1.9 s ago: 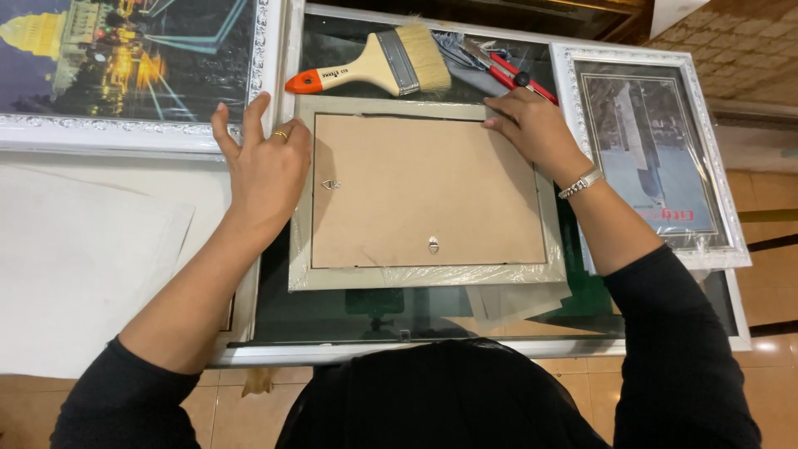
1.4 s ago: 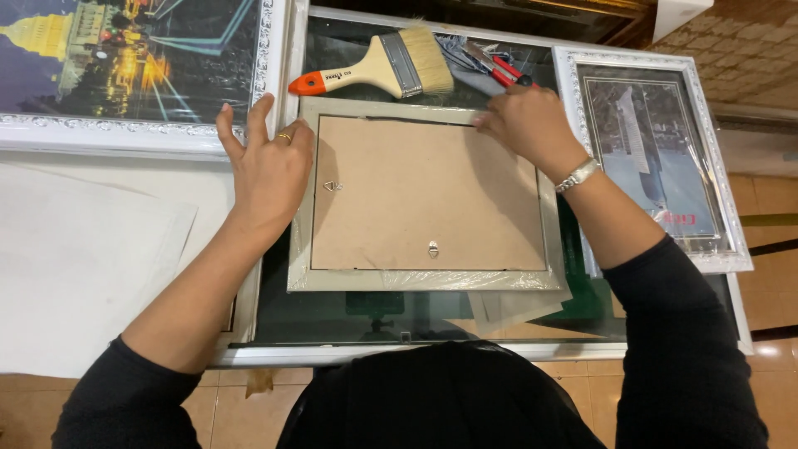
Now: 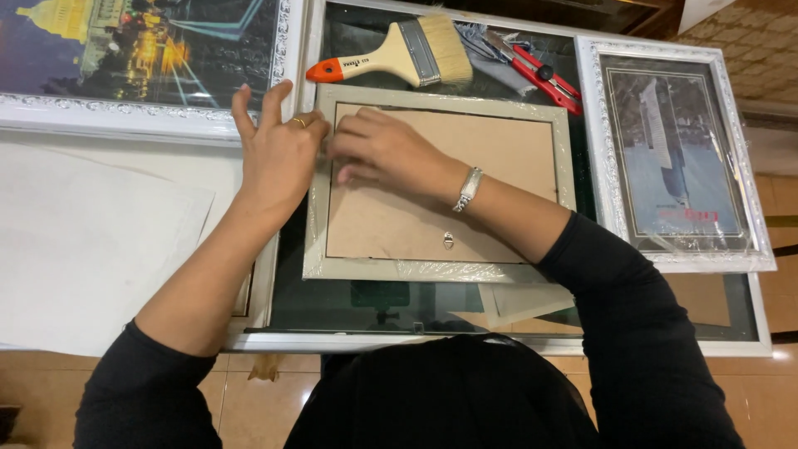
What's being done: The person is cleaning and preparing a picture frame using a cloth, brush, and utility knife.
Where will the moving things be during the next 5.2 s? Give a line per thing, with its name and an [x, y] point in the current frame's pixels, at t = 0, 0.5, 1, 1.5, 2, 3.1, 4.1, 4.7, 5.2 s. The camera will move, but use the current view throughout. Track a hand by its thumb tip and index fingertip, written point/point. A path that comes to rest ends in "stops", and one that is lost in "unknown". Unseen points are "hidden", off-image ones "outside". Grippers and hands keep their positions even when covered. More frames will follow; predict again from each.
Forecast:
left hand: [321, 139]/[321, 131] [320, 143]/[316, 136] [317, 133]/[317, 129] [319, 131]/[319, 128] [320, 128]/[320, 124] [322, 129]/[320, 127] [349, 179]/[335, 164] [354, 160]/[338, 158] [346, 152]/[357, 136]
right hand: [338, 181]/[338, 156] [334, 185]/[323, 179] [371, 281]/[371, 247] [371, 284]/[371, 259] [517, 284]/[521, 252] [559, 184]/[579, 168] [524, 154]/[537, 126] stops

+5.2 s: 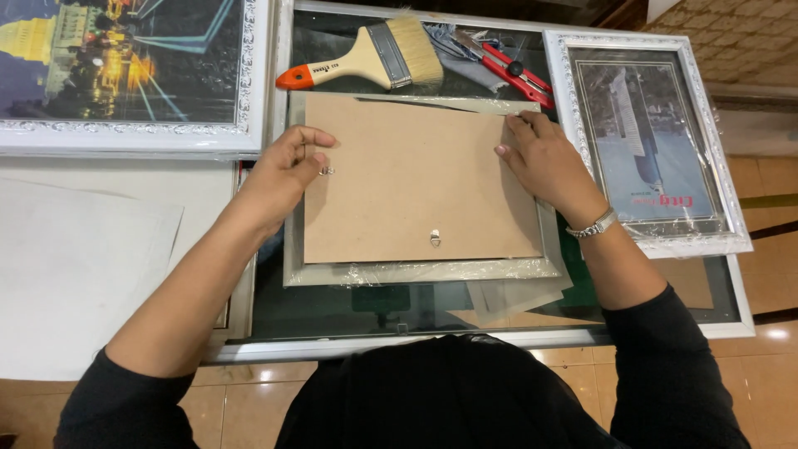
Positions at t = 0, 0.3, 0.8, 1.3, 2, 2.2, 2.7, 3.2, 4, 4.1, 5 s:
brown backing board: [420, 178] [418, 164] [428, 56] [440, 2] [428, 4] [428, 7] [433, 28] stops
clear plastic film: hidden [423, 196] [423, 196] [423, 196] [423, 196] [423, 196] [423, 196] [421, 191] [412, 319] [414, 317] [433, 328]
left hand: [318, 158]/[329, 141] [290, 139]/[304, 120] [293, 124]/[274, 86] [338, 165]/[326, 126] [342, 174]/[336, 135] [342, 176]/[337, 138] [345, 183]/[342, 142] [348, 190]/[336, 147] [341, 337]/[366, 327] [345, 321]/[376, 307] [390, 282]/[392, 277]
right hand: [499, 148]/[510, 119] [526, 117]/[528, 96] [555, 79]/[550, 75] outside outside [527, 1]/outside [512, 20]/[510, 9] [492, 191]/[493, 160] [501, 313]/[480, 324] [504, 330]/[495, 332] [490, 176]/[512, 142]

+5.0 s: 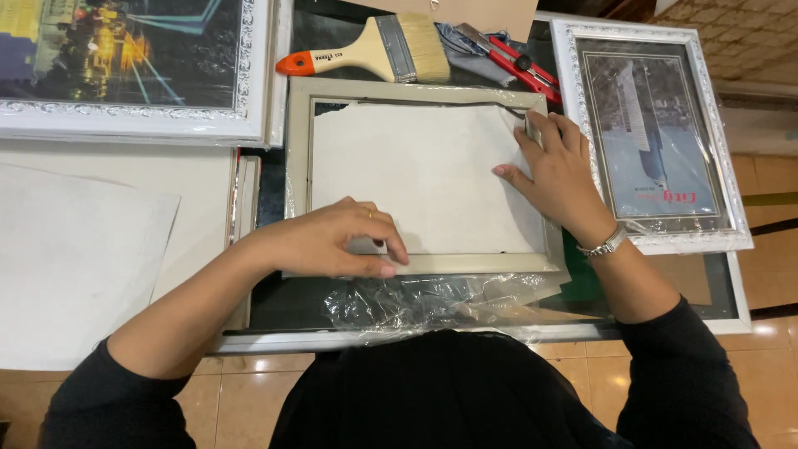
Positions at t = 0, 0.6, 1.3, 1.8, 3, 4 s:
white paper sheet: [424, 178] [451, 164] [620, 280] [557, 356] hidden hidden
left hand: [395, 274]/[395, 269] [391, 203]/[385, 194] [375, 162]/[376, 159] [382, 161]/[377, 162] [363, 159]/[361, 154] [352, 157]/[349, 155]
right hand: [496, 168]/[518, 133] [535, 170]/[541, 107] [719, 288]/[721, 262] [607, 366]/[598, 353] [597, 392]/[593, 401] [459, 318]/[447, 308]

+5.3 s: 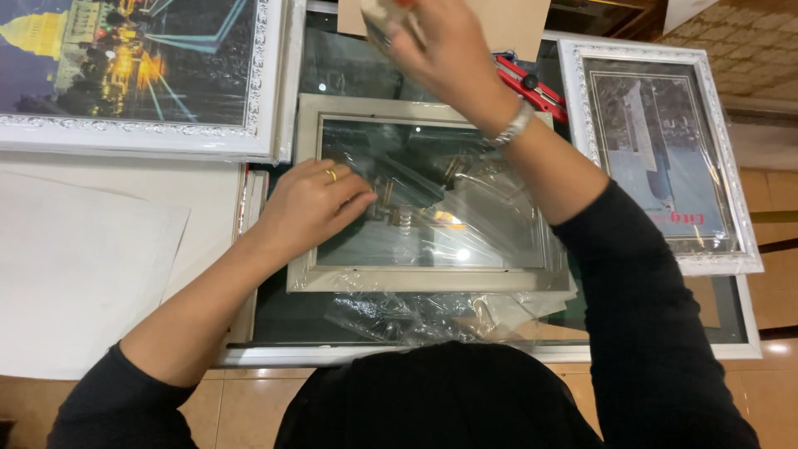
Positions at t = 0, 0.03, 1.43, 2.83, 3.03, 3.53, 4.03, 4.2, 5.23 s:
wide paintbrush with orange-tipped handle: [387, 20] [402, 27] [522, 74] [371, 156] [396, 40] [377, 89] [372, 65] [351, 64] [535, 110]
left hand: [368, 195]/[358, 193] [364, 185]/[355, 186] [315, 173]/[311, 147] [299, 176]/[314, 147] [304, 178]/[310, 141] [304, 174]/[309, 123] [302, 178]/[308, 115] [319, 172]/[306, 116] [313, 181]/[311, 119]
right hand: [400, 30]/[394, 14] [419, 20]/[411, 13] [522, 70]/[536, 51] [366, 137]/[369, 118] [390, 44]/[399, 12] [378, 57]/[389, 44] [366, 47]/[380, 28] [349, 73]/[351, 37] [528, 110]/[550, 72]

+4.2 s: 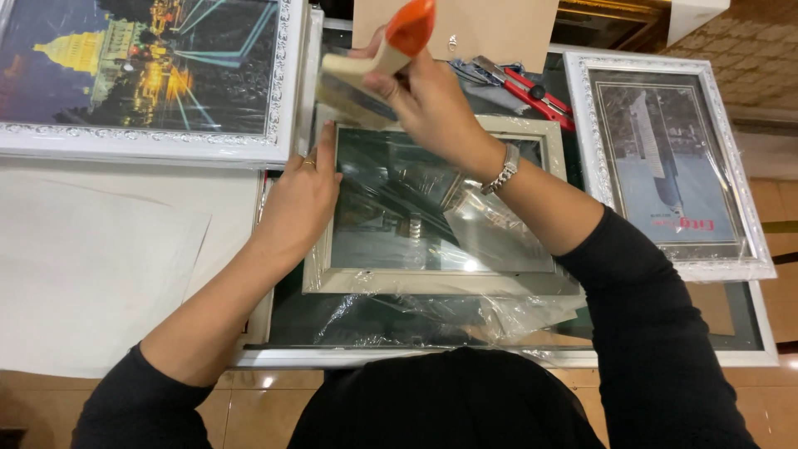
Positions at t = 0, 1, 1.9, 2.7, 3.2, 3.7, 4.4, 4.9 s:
wide paintbrush with orange-tipped handle: [368, 72] [543, 115] [628, 238] [384, 212] [385, 206] [379, 192] [366, 73] [477, 107]
left hand: [334, 176]/[323, 122] [329, 186]/[328, 126] [321, 180]/[329, 131] [352, 165]/[332, 133] [333, 145]/[323, 128] [341, 153]/[316, 118] [342, 157]/[313, 118] [331, 182]/[318, 133]
right hand: [366, 81]/[368, 47] [537, 115]/[557, 79] [612, 226]/[653, 236] [369, 204]/[377, 191] [376, 183]/[381, 169] [372, 164]/[376, 156] [356, 73]/[361, 45] [484, 111]/[475, 90]

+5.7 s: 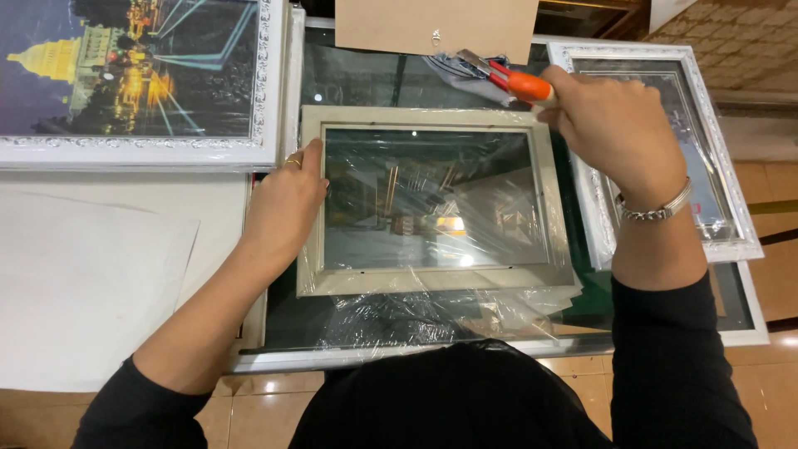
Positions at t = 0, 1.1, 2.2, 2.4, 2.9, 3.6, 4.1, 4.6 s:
wide paintbrush with orange-tipped handle: [539, 97] [409, 96] [349, 134] [382, 159] [591, 156] [385, 190] [609, 194] [428, 215]
left hand: [319, 184]/[309, 141] [316, 186]/[310, 141] [293, 178]/[296, 113] [300, 180]/[307, 122] [307, 186]/[311, 164] [299, 182]/[311, 131] [329, 185]/[322, 160] [304, 183]/[321, 159]
right hand: [544, 106]/[557, 84] [401, 77]/[410, 76] [341, 123]/[350, 108] [384, 143]/[391, 133] [574, 151]/[603, 164] [385, 178]/[395, 165] [600, 194]/[616, 183] [420, 213]/[433, 189]

